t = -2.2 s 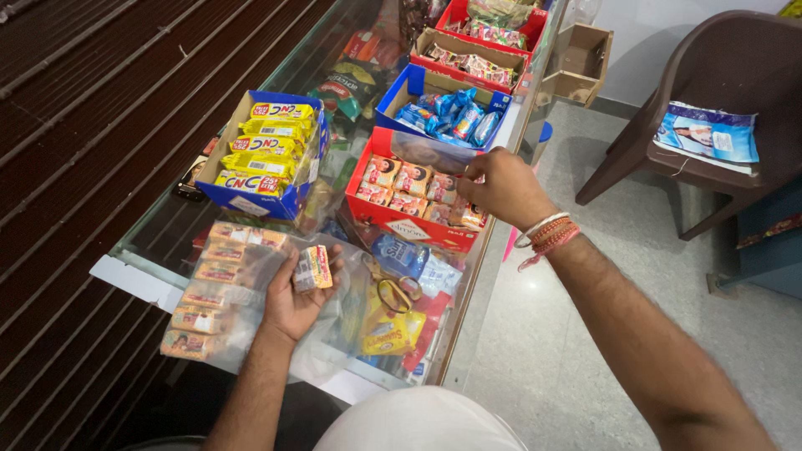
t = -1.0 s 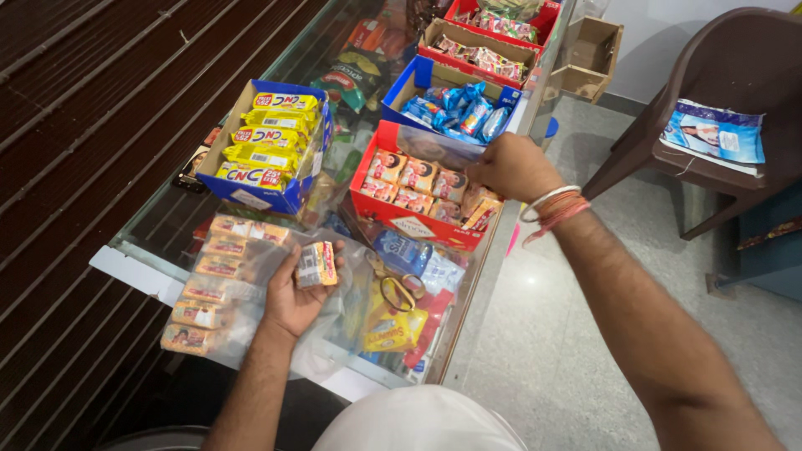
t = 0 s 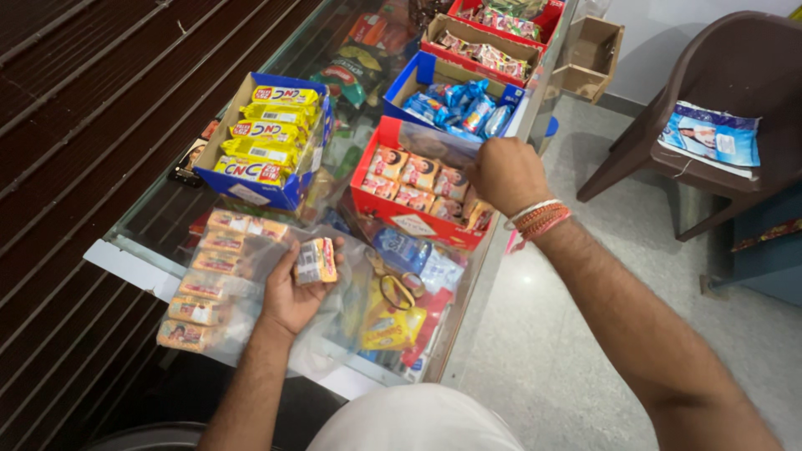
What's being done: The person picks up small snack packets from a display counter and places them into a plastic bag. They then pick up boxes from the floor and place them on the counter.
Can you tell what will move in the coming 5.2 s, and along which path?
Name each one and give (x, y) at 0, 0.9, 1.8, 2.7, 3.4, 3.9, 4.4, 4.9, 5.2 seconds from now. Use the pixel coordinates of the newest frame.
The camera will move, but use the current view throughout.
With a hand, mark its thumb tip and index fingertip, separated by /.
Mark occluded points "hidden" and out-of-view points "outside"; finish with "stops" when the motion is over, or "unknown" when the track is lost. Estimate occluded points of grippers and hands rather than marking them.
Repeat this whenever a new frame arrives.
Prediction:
small orange biscuit packet: (315, 261) (314, 261) (314, 262) (313, 262) (316, 261) (314, 261) (313, 259) (271, 258) (211, 251)
left hand: (293, 243)/(323, 239) (293, 243)/(321, 240) (292, 244)/(317, 242) (291, 245)/(318, 241) (293, 244)/(320, 239) (291, 244)/(317, 240) (288, 244)/(316, 236) (262, 242)/(263, 229) (213, 231)/(188, 218)
right hand: (472, 168)/(490, 172) (474, 226)/(475, 174) (469, 223)/(478, 170) (477, 218)/(478, 164) (478, 199)/(481, 159) (479, 205)/(483, 160) (478, 202)/(483, 148) (358, 307)/(352, 293) (343, 323)/(350, 310)

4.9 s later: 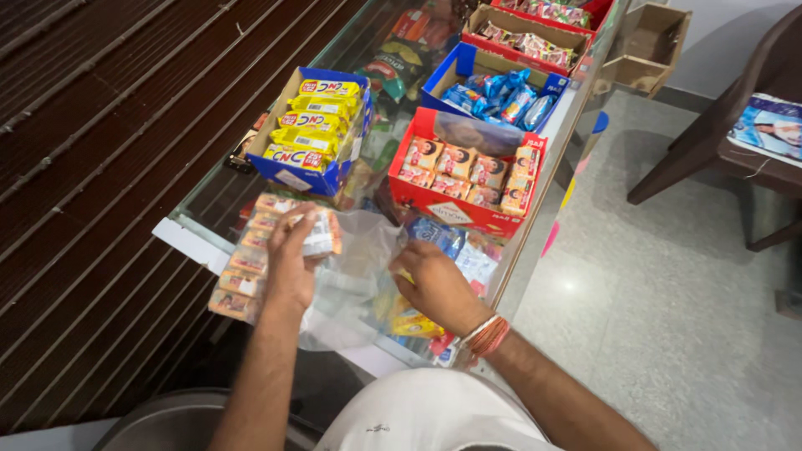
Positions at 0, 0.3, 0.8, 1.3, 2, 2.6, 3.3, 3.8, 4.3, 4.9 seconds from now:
small orange biscuit packet: (318, 233) (266, 225) (256, 219) (257, 216) (254, 215) (253, 209) (390, 251) (400, 245) (398, 222) (408, 210)
small orange biscuit packet: (310, 211) (310, 211) (310, 211) (310, 211) (353, 215) (415, 222) (413, 206) (426, 205) (432, 139) (435, 144)
left hand: (311, 218)/(311, 207) (268, 206)/(247, 193) (249, 201)/(237, 192) (246, 198)/(241, 191) (244, 197)/(241, 191) (240, 190)/(236, 183) (382, 211)/(400, 208) (398, 234)/(402, 216) (402, 246)/(390, 196) (419, 239)/(400, 190)
right hand: (399, 282)/(393, 268) (383, 298)/(390, 287) (364, 283)/(370, 275) (342, 272)/(322, 249) (327, 241)/(323, 229) (418, 243)/(419, 204) (430, 238)/(421, 218) (417, 215)/(433, 178) (427, 159)/(435, 116) (441, 163)/(454, 145)

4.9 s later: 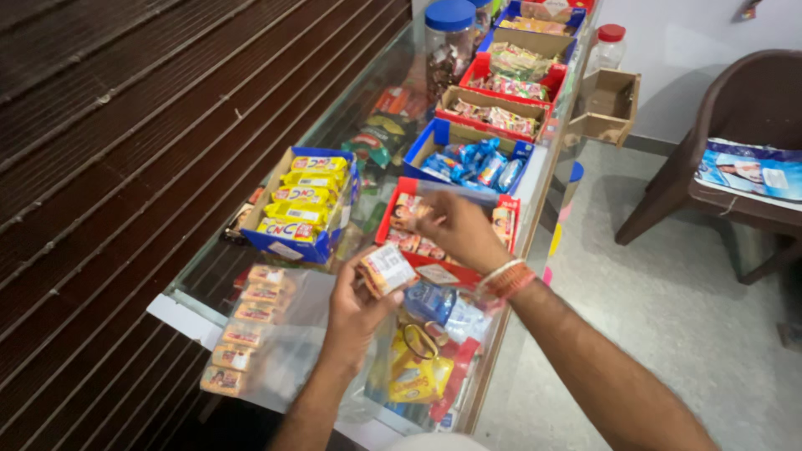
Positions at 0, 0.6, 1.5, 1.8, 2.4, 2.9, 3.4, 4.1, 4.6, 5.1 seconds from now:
clear plastic bag: (293, 341) (293, 341) (293, 341) (293, 341) (293, 341) (293, 341) (293, 341) (294, 342) (294, 330) (324, 313)
small orange biscuit packet: (386, 271) (407, 255) (441, 221) (439, 212) (441, 210) (433, 210) (437, 213) (439, 220) stops
left hand: (398, 297)/(378, 251) (408, 282)/(380, 234) (391, 302)/(372, 265) (389, 302)/(371, 265) (390, 306)/(372, 271) (376, 320)/(355, 285) (356, 312)/(338, 283) (239, 332)/(236, 332) (250, 304)/(248, 304) (244, 288)/(240, 291)
right hand: (415, 224)/(426, 207) (418, 249)/(398, 230) (446, 209)/(440, 198) (442, 208)/(442, 186) (441, 233)/(449, 191) (444, 222)/(438, 207) (436, 229)/(436, 211) (377, 364)/(374, 331) (339, 361)/(341, 326) (344, 374)/(344, 341)

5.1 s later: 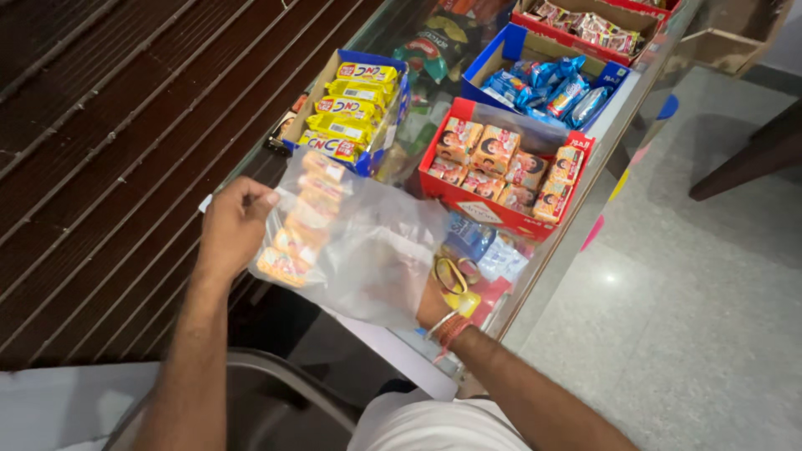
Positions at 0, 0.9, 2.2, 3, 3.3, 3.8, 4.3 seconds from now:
clear plastic bag: (353, 238) (359, 247) (360, 247) (373, 251) (372, 253) (376, 247) (351, 260)
left hand: (278, 198)/(274, 200) (287, 209)/(290, 215) (312, 207)/(315, 213) (321, 209)/(319, 212) (319, 211)/(315, 213) (317, 206)/(312, 208) (290, 193)/(285, 180)
right hand: (370, 297)/(374, 265) (361, 290)/(378, 246) (344, 274)/(346, 215) (350, 262)/(345, 221) (342, 272)/(330, 239) (379, 290)/(387, 246) (455, 260)/(486, 215)

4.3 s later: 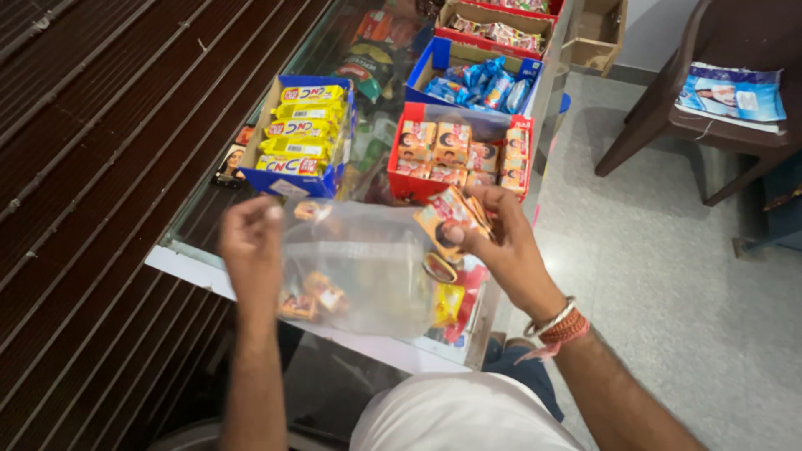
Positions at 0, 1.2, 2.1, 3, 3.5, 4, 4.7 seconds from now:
small orange biscuit packet: (441, 228) (470, 171) (484, 145) stops
small orange biscuit packet: (456, 210) (387, 239) (395, 252) (397, 255) (400, 214) (441, 150) (421, 159)
small orange biscuit packet: (476, 217) (357, 236) (372, 251) (374, 254) (378, 236) (382, 248) (391, 254)
left hand: (276, 213)/(266, 203) (336, 227)/(374, 211) (356, 241)/(378, 233) (359, 244)/(380, 234) (373, 230)/(380, 206) (369, 239)/(379, 228) (374, 244)/(387, 235)
right hand: (454, 234)/(467, 193) (485, 170)/(477, 144) (489, 165)/(497, 133) (489, 157)/(487, 143) (404, 227)/(403, 195) (449, 137)/(444, 137) (435, 149)/(440, 141)

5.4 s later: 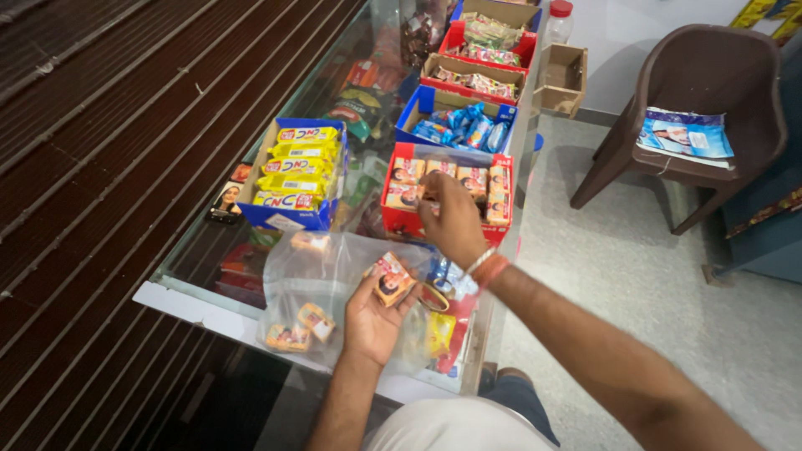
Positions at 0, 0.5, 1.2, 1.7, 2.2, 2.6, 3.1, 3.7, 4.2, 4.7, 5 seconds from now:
clear plastic bag: (343, 301) (343, 301) (343, 301) (343, 301) (354, 289) (352, 293) (345, 303) (352, 306) (353, 300) (358, 293) (359, 290)
small orange biscuit packet: (392, 279) (405, 241) (443, 198) stops
small orange biscuit packet: (316, 322) (316, 322) (316, 322) (316, 322) (316, 322) (316, 322) (316, 322) (311, 321) (396, 280) (481, 187) (474, 181)
left hand: (375, 272)/(388, 260) (360, 268)/(376, 234) (360, 275)/(375, 242) (344, 266)/(358, 237) (280, 285)/(263, 271) (291, 304)/(277, 291) (280, 310)/(274, 300) (277, 309)/(276, 301) (277, 302)/(276, 295) stops
right hand: (419, 203)/(426, 182) (406, 264)/(416, 214) (452, 209)/(447, 180) (458, 209)/(448, 192) (433, 301)/(426, 293) (385, 321)/(387, 302) (389, 327)/(383, 309) (329, 343)/(334, 317) (418, 293)/(412, 283) (490, 174)/(495, 166) (482, 167)/(487, 162)

